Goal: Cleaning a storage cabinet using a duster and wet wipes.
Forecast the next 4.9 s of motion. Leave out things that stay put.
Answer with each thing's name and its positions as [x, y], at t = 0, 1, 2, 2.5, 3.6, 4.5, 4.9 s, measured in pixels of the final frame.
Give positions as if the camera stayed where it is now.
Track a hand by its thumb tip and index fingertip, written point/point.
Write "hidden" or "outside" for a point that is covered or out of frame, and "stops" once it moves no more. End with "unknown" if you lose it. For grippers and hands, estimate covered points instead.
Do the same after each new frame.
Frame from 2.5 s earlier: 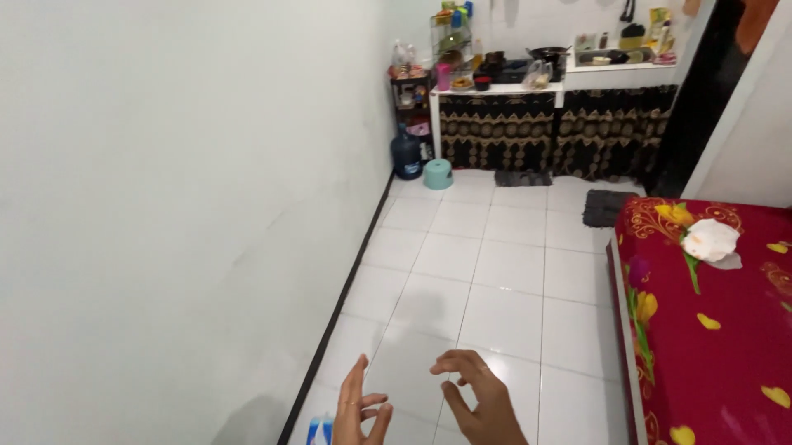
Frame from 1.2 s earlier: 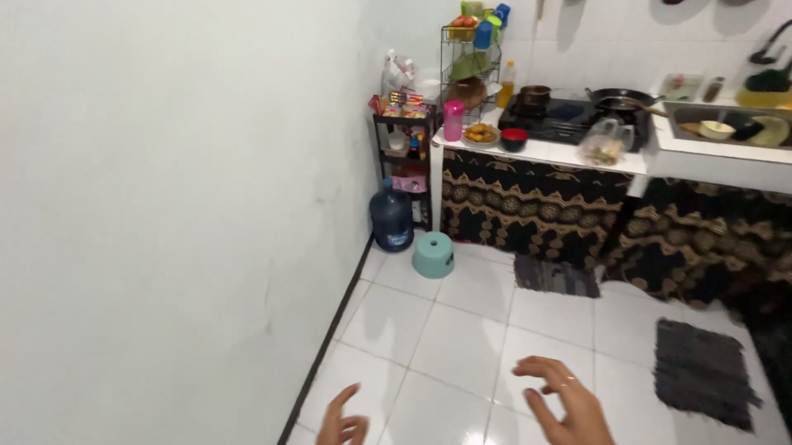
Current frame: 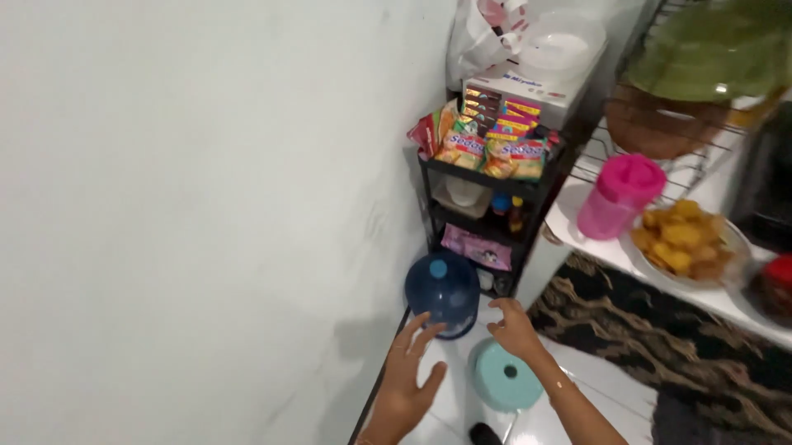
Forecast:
pink baby wipes pack: [476, 247] [469, 255] [703, 182] hidden hidden hidden hidden
left hand: [442, 362]/[441, 329] [440, 268]/[441, 252] [680, 259]/[665, 215] unknown
right hand: [490, 323]/[488, 304] [491, 280]/[493, 273] outside unknown

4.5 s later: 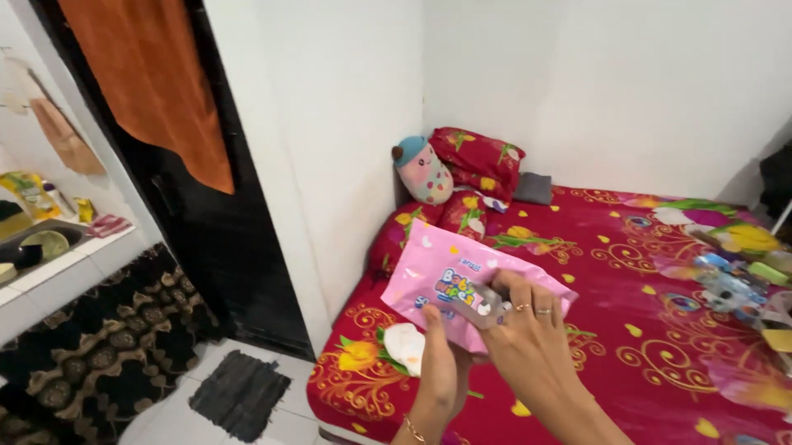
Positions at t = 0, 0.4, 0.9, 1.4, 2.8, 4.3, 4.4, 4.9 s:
pink baby wipes pack: [470, 287] [636, 376] [783, 333] outside outside outside outside outside
left hand: [429, 308]/[476, 293] [611, 373]/[627, 346] [780, 324]/[775, 302] outside outside outside outside outside
right hand: [471, 324]/[456, 300] [675, 394]/[642, 403] outside/[781, 349] outside outside outside outside outside

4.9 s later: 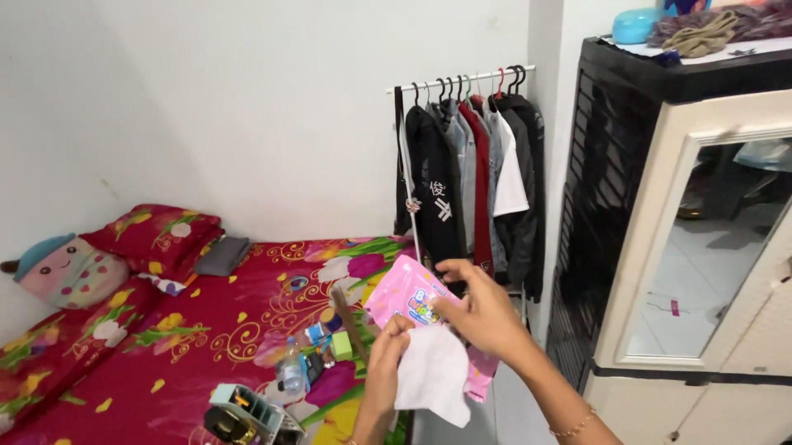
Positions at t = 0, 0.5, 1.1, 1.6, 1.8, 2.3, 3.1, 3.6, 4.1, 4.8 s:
pink baby wipes pack: [427, 315] [605, 360] hidden hidden hidden hidden hidden hidden hidden hidden
white wet wipe: [433, 373] [537, 367] [711, 400] [607, 388] [536, 388] [395, 326] [346, 264] [415, 192] [483, 151] [657, 144]
left hand: [412, 335]/[414, 340] [524, 354]/[530, 357] [665, 366]/[673, 361] [569, 377]/[546, 371] [487, 380]/[467, 389] [371, 341]/[368, 338] [314, 301]/[317, 294] [363, 191]/[370, 183] [475, 125]/[477, 130] [553, 45]/[553, 39]
right hand: [438, 299]/[439, 277] [600, 338]/[607, 311] [758, 377]/[746, 353] [617, 360]/[631, 361] [548, 360]/[574, 359] [404, 318]/[418, 301] [385, 241]/[392, 241] [455, 174]/[459, 165] [486, 155]/[488, 156] [641, 153]/[641, 156]

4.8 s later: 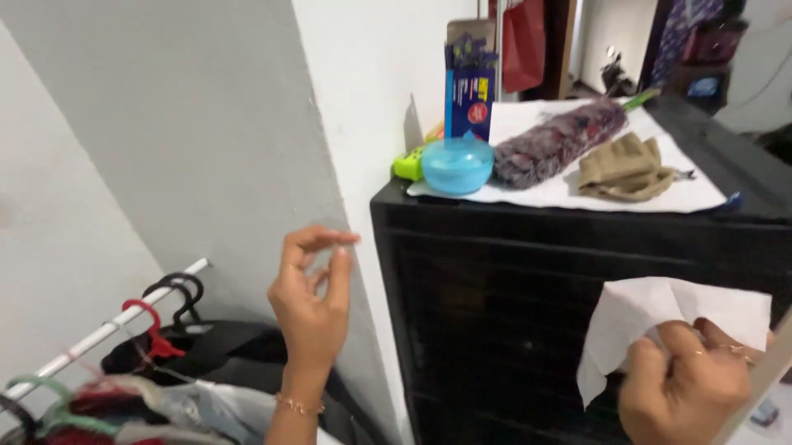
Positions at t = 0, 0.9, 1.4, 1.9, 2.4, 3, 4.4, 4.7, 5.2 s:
white wet wipe: [662, 319] [490, 250] [566, 264] [449, 245] [521, 226] [425, 177] [655, 256] [625, 251] [702, 283]
left hand: [341, 245]/[338, 235] [386, 155]/[387, 121] [384, 141]/[393, 108] [368, 158]/[393, 139] [376, 160]/[392, 141] [348, 191]/[363, 159] [373, 185]/[382, 162] [390, 189]/[391, 162] [398, 193]/[394, 163]
right hand: [663, 343]/[647, 343] [460, 270]/[475, 236] [513, 285]/[553, 260] [432, 267]/[433, 234] [456, 245]/[508, 206] [383, 215]/[384, 188] [578, 263]/[661, 243] [588, 253]/[648, 231] [664, 281]/[742, 248]

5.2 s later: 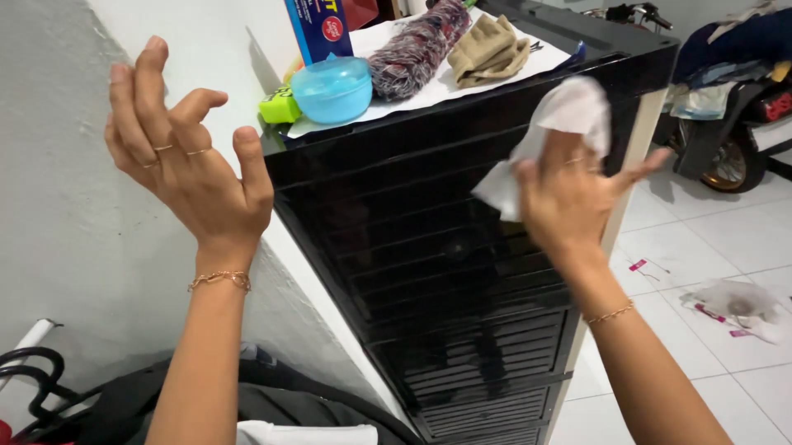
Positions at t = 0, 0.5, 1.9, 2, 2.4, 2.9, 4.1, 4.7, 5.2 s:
white wet wipe: [557, 138] [588, 142] [614, 131] [612, 133] [608, 130] [611, 127] [398, 227] [467, 219] [513, 208]
left hand: [239, 133]/[223, 104] [235, 134]/[219, 110] [235, 126]/[220, 110] [237, 126]/[222, 109] [236, 122]/[225, 110] [237, 124]/[223, 111] [231, 129]/[219, 116] [223, 122]/[211, 109] [218, 122]/[212, 111]
right hand: [530, 148]/[576, 97] [548, 152]/[593, 103] [559, 157]/[601, 109] [559, 157]/[603, 108] [567, 147]/[613, 96] [586, 141]/[620, 90] [370, 262]/[381, 242] [420, 245]/[430, 225] [470, 222]/[535, 184]

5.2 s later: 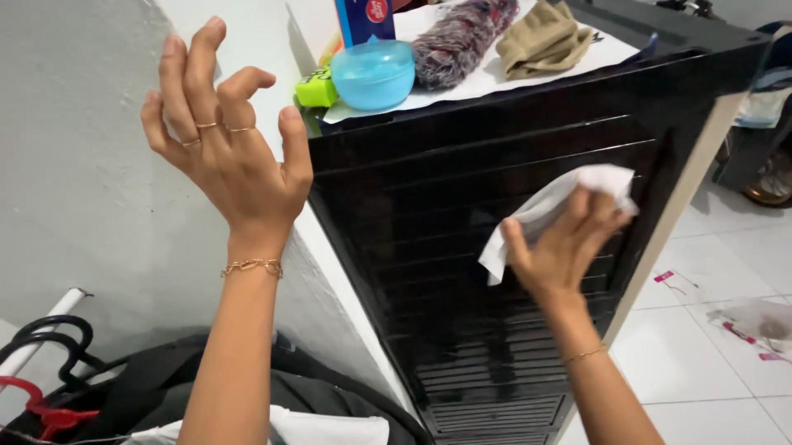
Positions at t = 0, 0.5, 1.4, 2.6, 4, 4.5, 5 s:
white wet wipe: [557, 208] [473, 190] [377, 229] [582, 252] [691, 148] [687, 116] [412, 165]
right hand: [510, 219]/[583, 185] [434, 223]/[454, 180] [341, 254]/[335, 210] [559, 245]/[630, 210] [633, 166]/[725, 127] [618, 133]/[732, 88] [347, 206]/[362, 135]

